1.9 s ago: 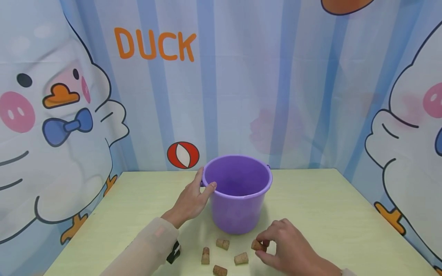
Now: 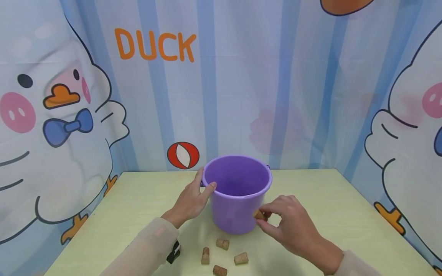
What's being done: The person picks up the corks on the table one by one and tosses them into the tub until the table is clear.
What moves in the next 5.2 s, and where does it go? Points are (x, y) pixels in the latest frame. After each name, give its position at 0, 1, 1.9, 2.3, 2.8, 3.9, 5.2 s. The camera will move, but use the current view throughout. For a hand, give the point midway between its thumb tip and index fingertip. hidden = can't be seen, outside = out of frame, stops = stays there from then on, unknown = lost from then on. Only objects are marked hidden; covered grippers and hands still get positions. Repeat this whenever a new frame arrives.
brown cork: (260, 215) (259, 200) (255, 188) (254, 185) (252, 181) (248, 179) hidden
right hand: (254, 213) (254, 200) (251, 189) (249, 186) (248, 183) (244, 181) (245, 178)

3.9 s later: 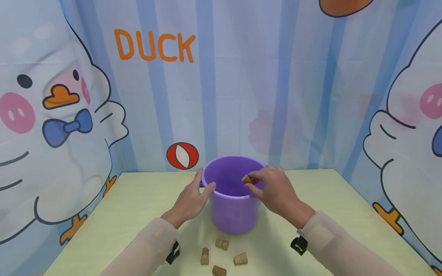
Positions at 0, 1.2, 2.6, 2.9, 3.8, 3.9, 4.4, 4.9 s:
right hand: (243, 181) (245, 179) (245, 194) (247, 197) (246, 212) (246, 214) (245, 221) (243, 224)

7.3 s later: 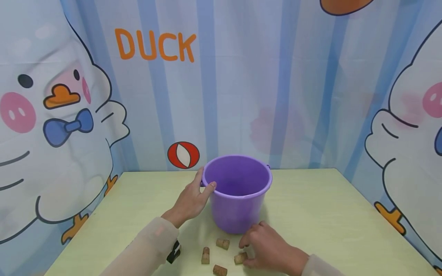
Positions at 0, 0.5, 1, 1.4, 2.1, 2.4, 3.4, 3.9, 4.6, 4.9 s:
light tan cork: (241, 258) (241, 258) (241, 258) (241, 257) (241, 247) (242, 244) (241, 234) (241, 229) (242, 223) (242, 219)
right hand: (240, 246) (241, 249) (239, 250) (239, 249) (241, 240) (240, 238) (241, 230) (240, 225) (241, 219) (241, 216)

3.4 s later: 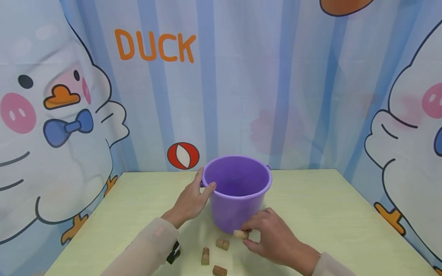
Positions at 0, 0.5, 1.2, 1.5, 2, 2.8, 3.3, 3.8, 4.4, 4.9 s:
light tan cork: (241, 235) (241, 230) (241, 224) (241, 220) (242, 215) (244, 208) (245, 202) (246, 195) (246, 190) (247, 186)
right hand: (240, 230) (240, 226) (240, 219) (240, 216) (241, 212) (243, 205) (244, 200) (244, 194) (245, 189) (245, 185)

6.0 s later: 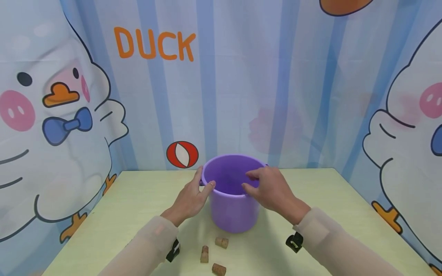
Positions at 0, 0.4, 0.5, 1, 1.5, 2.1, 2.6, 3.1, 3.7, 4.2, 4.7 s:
right hand: (241, 179) (242, 177) (242, 177) (246, 174) (250, 170) (256, 164) (260, 161) (260, 163) (261, 165) stops

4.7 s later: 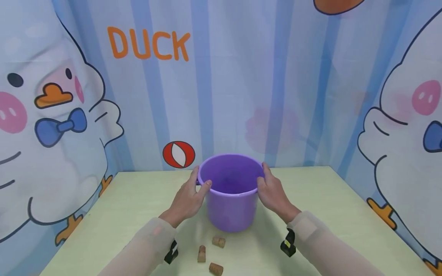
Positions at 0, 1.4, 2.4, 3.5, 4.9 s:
left hand: (206, 169) (200, 180) (197, 212) (180, 236) (181, 236)

